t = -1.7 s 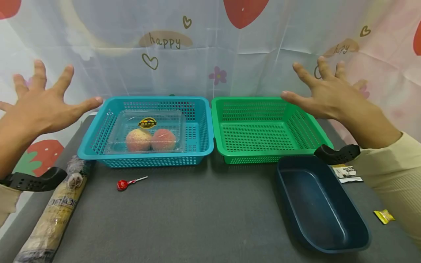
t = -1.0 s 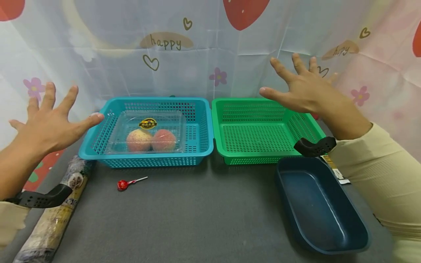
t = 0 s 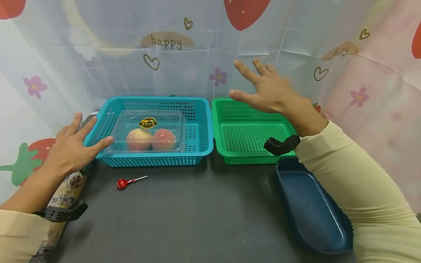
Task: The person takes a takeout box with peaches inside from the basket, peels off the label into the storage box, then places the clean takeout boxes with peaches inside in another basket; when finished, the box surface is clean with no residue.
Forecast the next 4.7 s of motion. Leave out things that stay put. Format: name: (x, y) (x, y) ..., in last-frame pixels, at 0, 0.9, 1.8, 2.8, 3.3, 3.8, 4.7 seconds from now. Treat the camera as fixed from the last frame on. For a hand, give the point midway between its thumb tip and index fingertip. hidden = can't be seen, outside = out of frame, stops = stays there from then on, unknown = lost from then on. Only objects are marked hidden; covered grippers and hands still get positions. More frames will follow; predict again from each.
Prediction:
left hand: (107, 127) (111, 138) stops
right hand: (231, 81) (196, 90) (177, 96) (170, 116) (169, 122) (169, 123) (175, 113)

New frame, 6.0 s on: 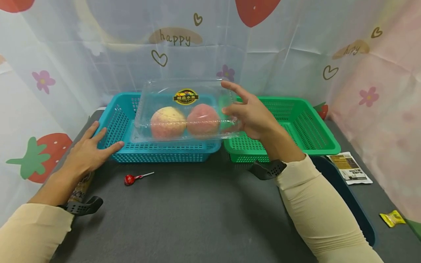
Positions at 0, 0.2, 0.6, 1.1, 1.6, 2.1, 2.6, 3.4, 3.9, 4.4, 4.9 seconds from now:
clear plastic takeout box with two peaches: (187, 112) (194, 117) (209, 134) (224, 159) (227, 178) (229, 187) (228, 194) (228, 199) stops
round black and yellow sticker label: (185, 96) (193, 101) (209, 117) (225, 143) (228, 162) (230, 171) (228, 179) (227, 186) stops
right hand: (219, 99) (228, 104) (246, 119) (261, 145) (261, 162) (261, 170) (256, 178) (253, 183) stops

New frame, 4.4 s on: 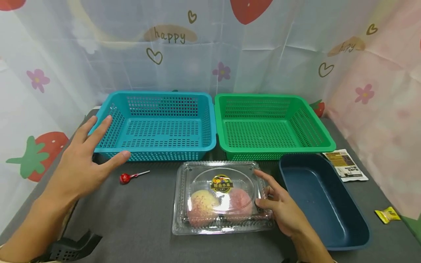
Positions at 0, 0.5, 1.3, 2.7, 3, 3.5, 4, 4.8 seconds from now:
left hand: (121, 135) (134, 152) (164, 172) (196, 181) stops
right hand: (249, 181) (249, 181) (248, 181) (249, 182) (252, 179) (244, 163) (221, 167) (216, 174)

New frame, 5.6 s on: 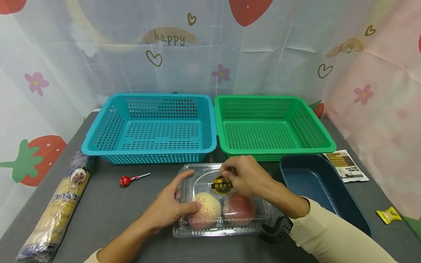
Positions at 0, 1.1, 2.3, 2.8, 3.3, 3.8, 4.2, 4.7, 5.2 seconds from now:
round black and yellow sticker label: (222, 186) (257, 180) (304, 194) (309, 199) (310, 206) (310, 208) (307, 207) stops
right hand: (219, 172) (249, 166) (291, 180) (296, 186) (296, 191) (295, 194) (294, 193) (293, 185) (297, 172)

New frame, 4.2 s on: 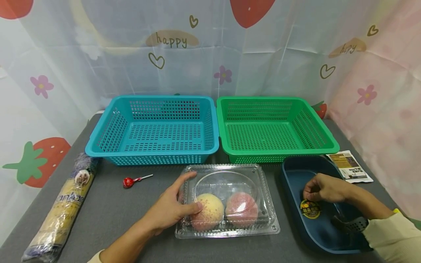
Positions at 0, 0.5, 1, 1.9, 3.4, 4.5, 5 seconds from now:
clear plastic takeout box with two peaches: (226, 201) (226, 201) (225, 202) (225, 202) (235, 172) (268, 113) (270, 121)
left hand: (199, 184) (199, 185) (199, 185) (197, 185) (198, 154) (236, 101) (241, 111)
right hand: (297, 194) (296, 186) (300, 173) (319, 141) stops

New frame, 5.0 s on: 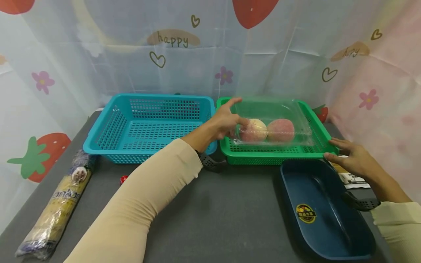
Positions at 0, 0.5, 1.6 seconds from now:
clear plastic takeout box with two peaches: (270, 123) (272, 129) (271, 134)
left hand: (241, 111) (245, 118) (244, 126)

